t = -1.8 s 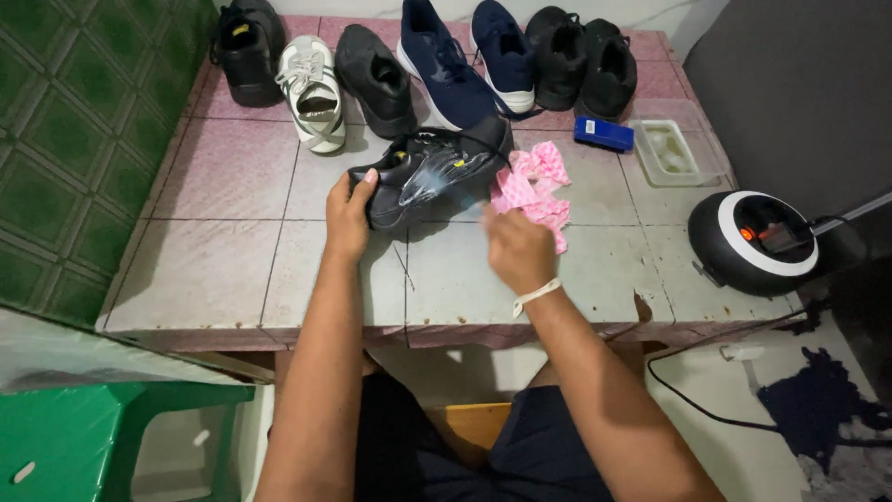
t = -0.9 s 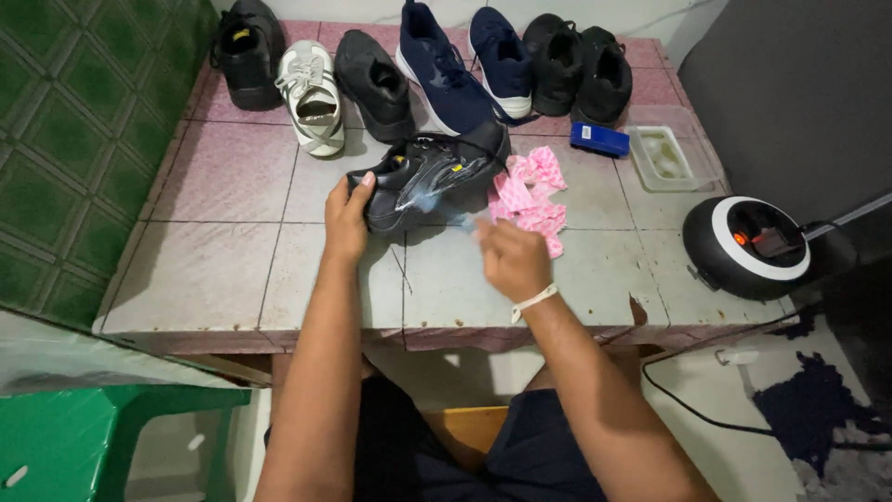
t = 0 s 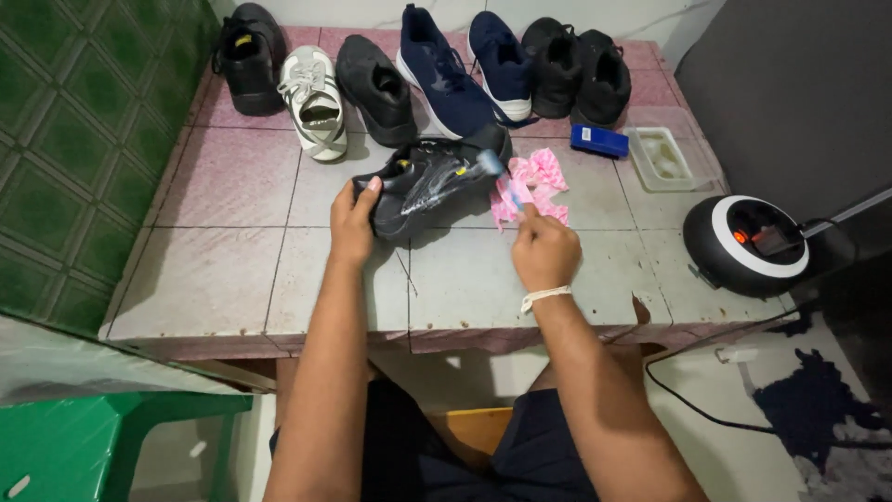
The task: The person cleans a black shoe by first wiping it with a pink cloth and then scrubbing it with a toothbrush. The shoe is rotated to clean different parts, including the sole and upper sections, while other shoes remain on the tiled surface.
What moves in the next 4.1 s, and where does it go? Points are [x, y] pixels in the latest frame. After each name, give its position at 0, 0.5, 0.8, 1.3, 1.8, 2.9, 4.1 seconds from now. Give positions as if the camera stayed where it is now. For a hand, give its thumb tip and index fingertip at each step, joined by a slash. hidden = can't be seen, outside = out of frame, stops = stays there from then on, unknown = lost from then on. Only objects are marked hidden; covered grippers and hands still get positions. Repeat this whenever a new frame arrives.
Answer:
black shoe with yellow tag: [435, 181] [437, 181] [440, 196] [441, 204] [442, 203] [436, 179] [436, 184]
blue toothbrush: [505, 181] [502, 183] [500, 189] [486, 190] [537, 187] [428, 220] [410, 234]
left hand: [378, 180]/[382, 189] [379, 182]/[383, 190] [391, 193]/[389, 190] [399, 205]/[392, 198] [400, 208]/[392, 200] [375, 178]/[376, 205] [368, 178]/[378, 206]
right hand: [526, 219]/[524, 226] [524, 214]/[520, 230] [521, 215]/[519, 231] [511, 227]/[505, 230] [554, 220]/[549, 218] [468, 235]/[468, 240] [446, 243]/[454, 263]

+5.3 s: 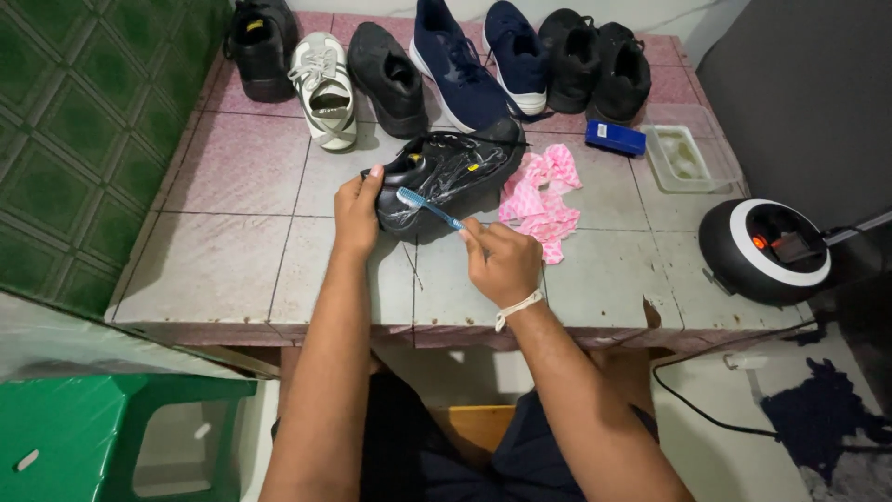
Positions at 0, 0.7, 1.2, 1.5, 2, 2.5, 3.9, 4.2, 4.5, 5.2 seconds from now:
blue toothbrush: [433, 211] [432, 210] [423, 218] [431, 212] [442, 211] [442, 212] [414, 222] [443, 197] [423, 216] [448, 208]
right hand: [464, 229]/[466, 240] [465, 228]/[465, 237] [456, 233]/[459, 242] [462, 231]/[467, 243] [477, 222]/[471, 226] [476, 221]/[469, 228] [459, 237]/[444, 234] [481, 224]/[462, 217] [466, 237]/[447, 238] [476, 230]/[470, 226]

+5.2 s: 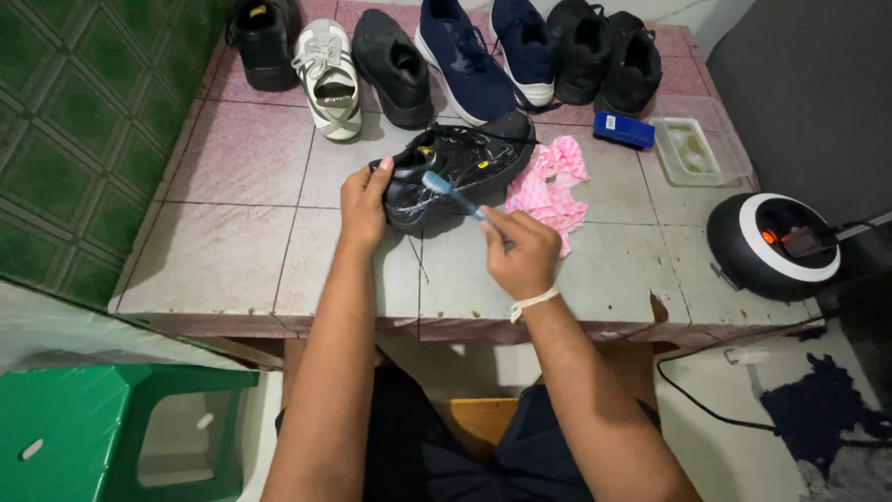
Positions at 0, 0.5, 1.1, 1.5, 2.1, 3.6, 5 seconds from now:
blue toothbrush: [457, 198] [461, 199] [438, 228] [641, 140] [691, 148] [689, 142] [717, 164]
right hand: [485, 221]/[480, 217] [489, 222]/[488, 217] [469, 239]/[467, 236] [640, 186]/[642, 173] [709, 167]/[706, 158] [715, 152]/[712, 149] [710, 194]/[717, 190]

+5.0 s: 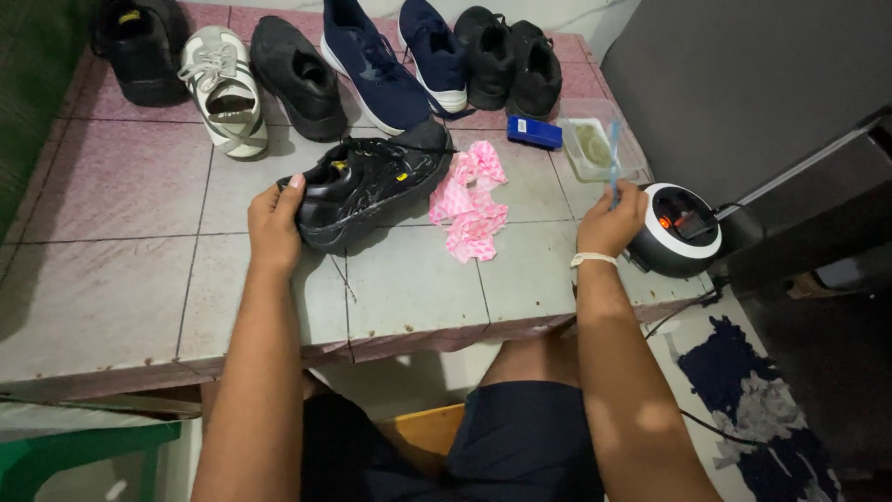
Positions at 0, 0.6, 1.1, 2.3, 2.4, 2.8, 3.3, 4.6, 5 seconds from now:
black shoe with yellow tag: [372, 184] [372, 185] [376, 187] [380, 201] stops
blue toothbrush: [615, 162] [608, 163] [488, 188] [448, 183] [464, 168] [439, 179] [438, 185] [460, 176] [445, 191]
left hand: [301, 178]/[308, 205] [301, 178]/[310, 204] [305, 179]/[313, 199] [326, 197]/[318, 196] stops
right hand: [612, 190]/[618, 185] [608, 191]/[611, 189] [512, 212]/[509, 205] [467, 206]/[470, 200] [480, 197]/[482, 192] [465, 208]/[467, 211] [465, 209]/[468, 216] [480, 203]/[485, 208] [474, 213]/[481, 215]

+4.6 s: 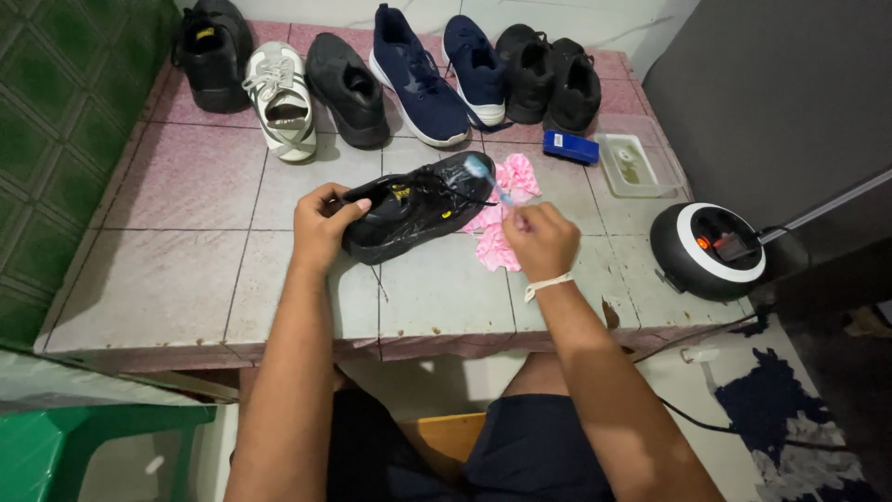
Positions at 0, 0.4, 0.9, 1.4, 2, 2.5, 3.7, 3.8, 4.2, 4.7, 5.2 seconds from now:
blue toothbrush: [495, 187] [479, 201] [491, 197] [492, 199] [495, 202] [502, 195] [502, 212] [508, 205] [511, 203] [500, 217] [496, 212]
right hand: [514, 214]/[518, 220] [507, 224]/[513, 226] [516, 220]/[520, 220] [515, 221]/[522, 221] [515, 220]/[524, 220] [519, 216]/[530, 219] [529, 227]/[535, 226] [537, 221]/[543, 223] [538, 222]/[543, 223] [527, 230]/[534, 229] [522, 228]/[527, 227]

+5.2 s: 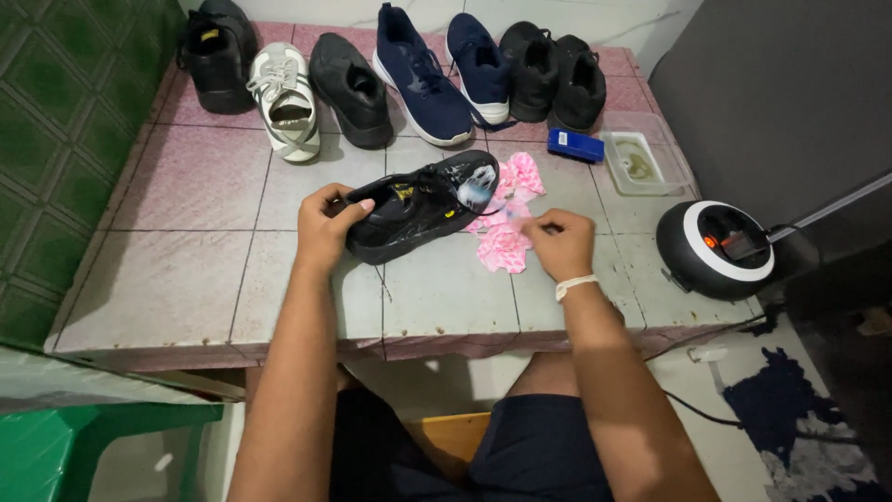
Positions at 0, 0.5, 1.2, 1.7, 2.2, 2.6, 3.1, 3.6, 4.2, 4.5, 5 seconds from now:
blue toothbrush: [499, 211] [494, 197] [478, 188] [478, 188] [484, 193] [518, 187] [510, 188] [496, 211] [506, 197] [486, 202] [497, 188]
right hand: [525, 227]/[530, 225] [515, 210]/[519, 223] [501, 214]/[500, 218] [501, 215]/[501, 219] [507, 216]/[511, 223] [535, 204]/[539, 217] [539, 210]/[540, 216] [526, 223]/[528, 223] [530, 217]/[532, 219] [514, 218]/[517, 221] [522, 208]/[524, 215]

